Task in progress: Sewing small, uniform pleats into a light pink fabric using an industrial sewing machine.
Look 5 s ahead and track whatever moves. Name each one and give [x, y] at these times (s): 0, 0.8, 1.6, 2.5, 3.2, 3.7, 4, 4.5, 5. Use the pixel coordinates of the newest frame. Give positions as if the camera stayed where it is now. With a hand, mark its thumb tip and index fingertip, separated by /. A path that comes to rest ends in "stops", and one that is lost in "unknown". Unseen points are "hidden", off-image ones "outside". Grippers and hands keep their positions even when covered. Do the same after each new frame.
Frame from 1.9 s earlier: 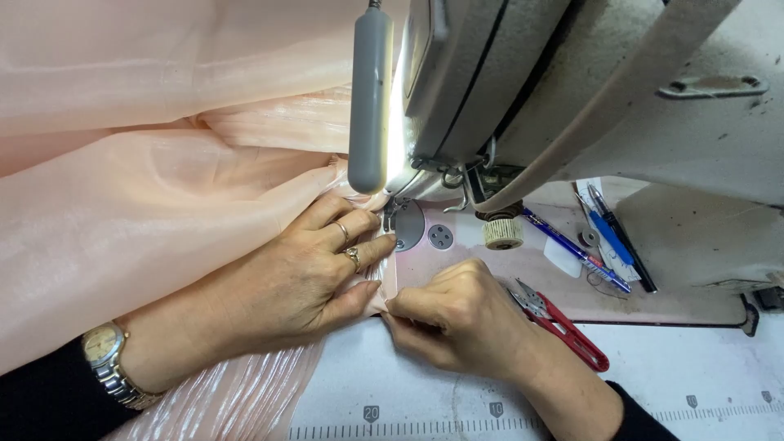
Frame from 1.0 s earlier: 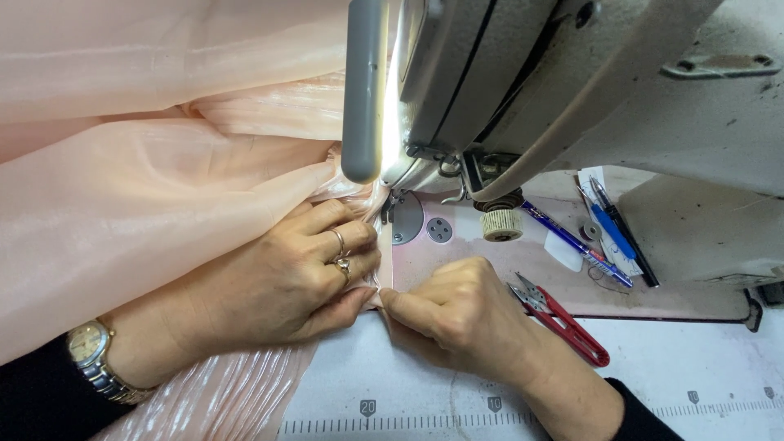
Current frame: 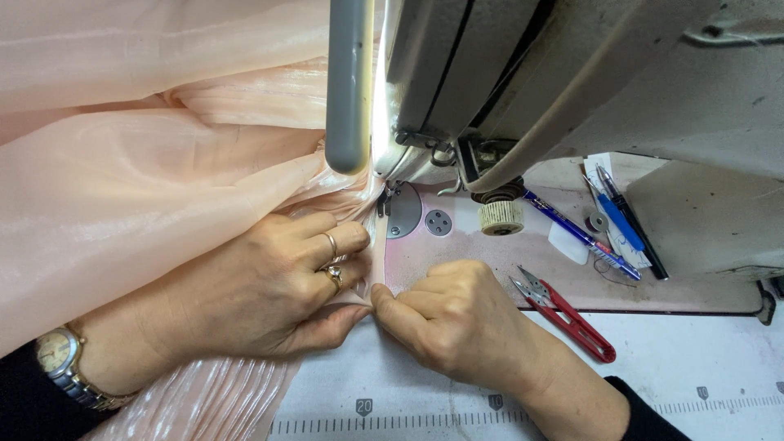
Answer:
light pink sheer fabric: [174, 172] [161, 168] [162, 165] [93, 246] [31, 270] [110, 234] [107, 265] [50, 175] [54, 167]
left hand: [371, 309]/[346, 283] [373, 307]/[375, 268] [386, 279]/[375, 244] [276, 435]/[248, 367] outside [186, 122]/[183, 97] [262, 196]/[208, 72] [319, 268]/[247, 235] [252, 191]/[289, 214]
right hand: [380, 299]/[380, 299] [379, 296]/[428, 319] [380, 270]/[421, 295] [378, 274]/[393, 288] [387, 272]/[392, 279] [381, 264]/[392, 275] [382, 261]/[408, 279] [377, 263]/[397, 276] [375, 264]/[394, 278]

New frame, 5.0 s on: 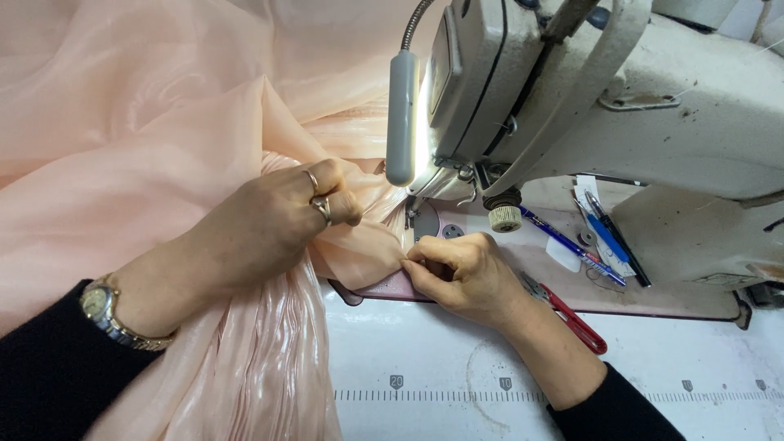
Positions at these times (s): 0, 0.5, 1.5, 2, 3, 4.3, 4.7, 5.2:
light pink sheer fabric: [190, 184] [187, 186] [173, 189] [171, 193] [211, 200] [241, 194] [251, 198] [266, 195]
left hand: [316, 205]/[345, 221] [343, 227]/[363, 224] [344, 213]/[333, 233] [356, 229]/[338, 235] [390, 278]/[350, 292] [394, 303]/[368, 285] [375, 292]/[381, 281] [403, 293]/[386, 278]
right hand: [406, 263]/[420, 275] [408, 265]/[416, 275] [407, 257]/[410, 264] [407, 259]/[409, 265] [397, 278]/[393, 266] [408, 308]/[410, 309] [407, 308]/[415, 311] [409, 299]/[424, 315]

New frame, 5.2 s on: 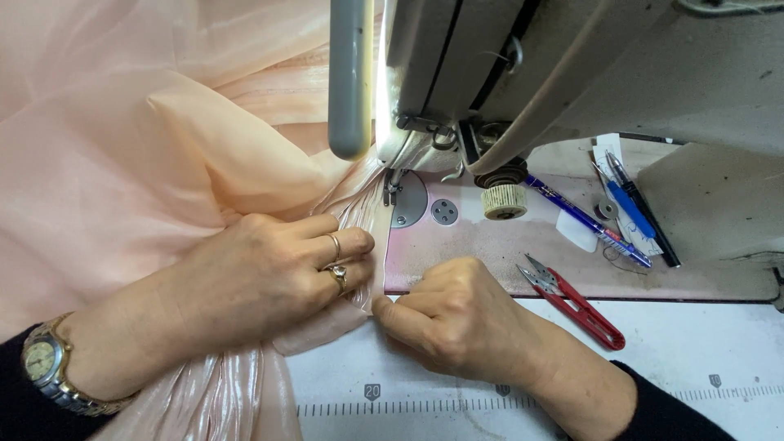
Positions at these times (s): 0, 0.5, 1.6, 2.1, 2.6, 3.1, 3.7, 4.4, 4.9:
light pink sheer fabric: [178, 174] [182, 177] [170, 165] [170, 168] [170, 169] [172, 163] [170, 160] stops
left hand: [372, 295]/[352, 275] [376, 295]/[358, 275] [367, 290]/[387, 270] [374, 279]/[353, 280] [378, 285]/[365, 276] [375, 294]/[381, 278] [380, 289]/[374, 272] [375, 283]/[372, 268] [378, 266]/[376, 256]
right hand: [381, 301]/[401, 320] [383, 301]/[419, 329] [381, 310]/[426, 324] [380, 310]/[423, 326] [380, 310]/[426, 328] [382, 309]/[425, 326] [387, 293]/[423, 308] [389, 289]/[427, 305] [390, 277]/[416, 293]

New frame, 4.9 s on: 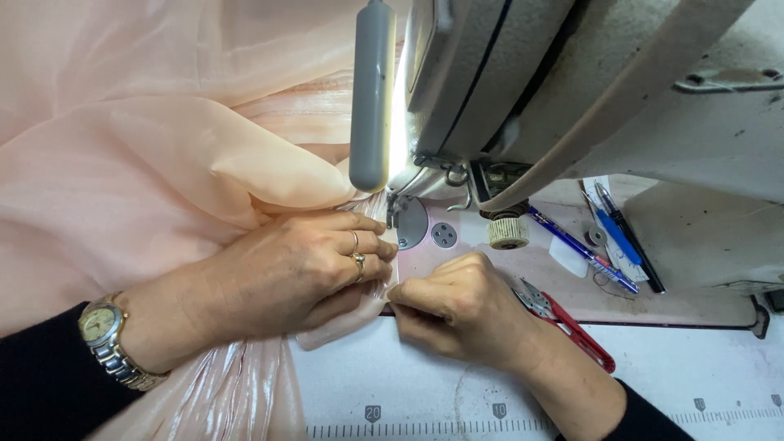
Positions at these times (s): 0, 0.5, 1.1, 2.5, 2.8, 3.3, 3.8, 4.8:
left hand: [385, 288]/[382, 277] [377, 290]/[382, 277] [381, 286]/[386, 274] [386, 292]/[390, 265] [382, 277]/[381, 265] [384, 269]/[374, 261] [388, 274]/[375, 259] [388, 275]/[373, 263]
right hand: [394, 299]/[420, 315] [398, 294]/[409, 306] [393, 292]/[407, 304] [400, 282]/[434, 313] [403, 281]/[433, 309] [396, 275]/[432, 298] [393, 276]/[418, 291] [410, 288]/[392, 275]

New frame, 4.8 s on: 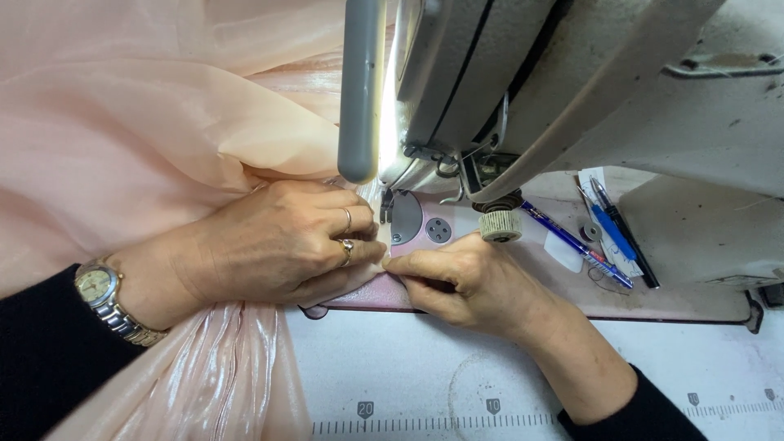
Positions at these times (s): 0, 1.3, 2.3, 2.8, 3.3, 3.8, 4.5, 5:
light pink sheer fabric: [181, 159] [194, 161] [190, 159] [180, 157] [178, 154] [142, 165] [87, 224] [64, 203]
left hand: [382, 267]/[366, 256] [382, 264]/[375, 259] [382, 259]/[357, 257] [381, 260]/[354, 256] [384, 242]/[348, 243] [360, 267]/[318, 249] [318, 354]/[403, 288] outside
right hand: [404, 281]/[386, 269] [411, 255]/[393, 255] [390, 270]/[388, 272] [382, 271]/[412, 292] [388, 259]/[405, 273] [397, 255]/[392, 262] [397, 244]/[417, 268] [405, 229]/[402, 255]

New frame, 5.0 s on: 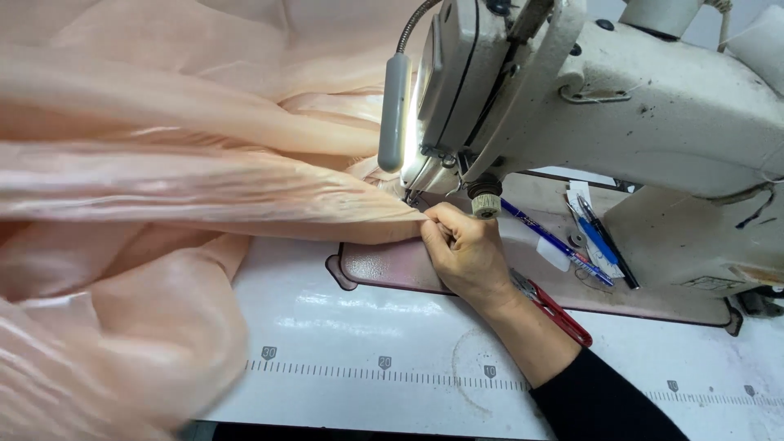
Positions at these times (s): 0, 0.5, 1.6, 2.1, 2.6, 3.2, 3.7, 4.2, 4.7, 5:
light pink sheer fabric: [184, 190] [213, 155] [224, 129] [218, 143] [217, 143] [232, 147] stops
left hand: [59, 186]/[39, 174] [159, 53]/[154, 62] [343, 153]/[370, 152] [330, 188]/[359, 196] [359, 228]/[353, 216] [387, 227]/[353, 213] [392, 229]/[365, 219] [386, 235]/[372, 218] [390, 230]/[364, 218] [390, 226]/[358, 221]
right hand: [423, 218]/[420, 237] [402, 244]/[402, 255] [398, 245]/[395, 243] [397, 245]/[392, 244] [397, 244]/[390, 241] [400, 243]/[393, 242] [400, 244]/[391, 241] [397, 243]/[391, 243] [398, 241]/[396, 231] [399, 239]/[394, 236]

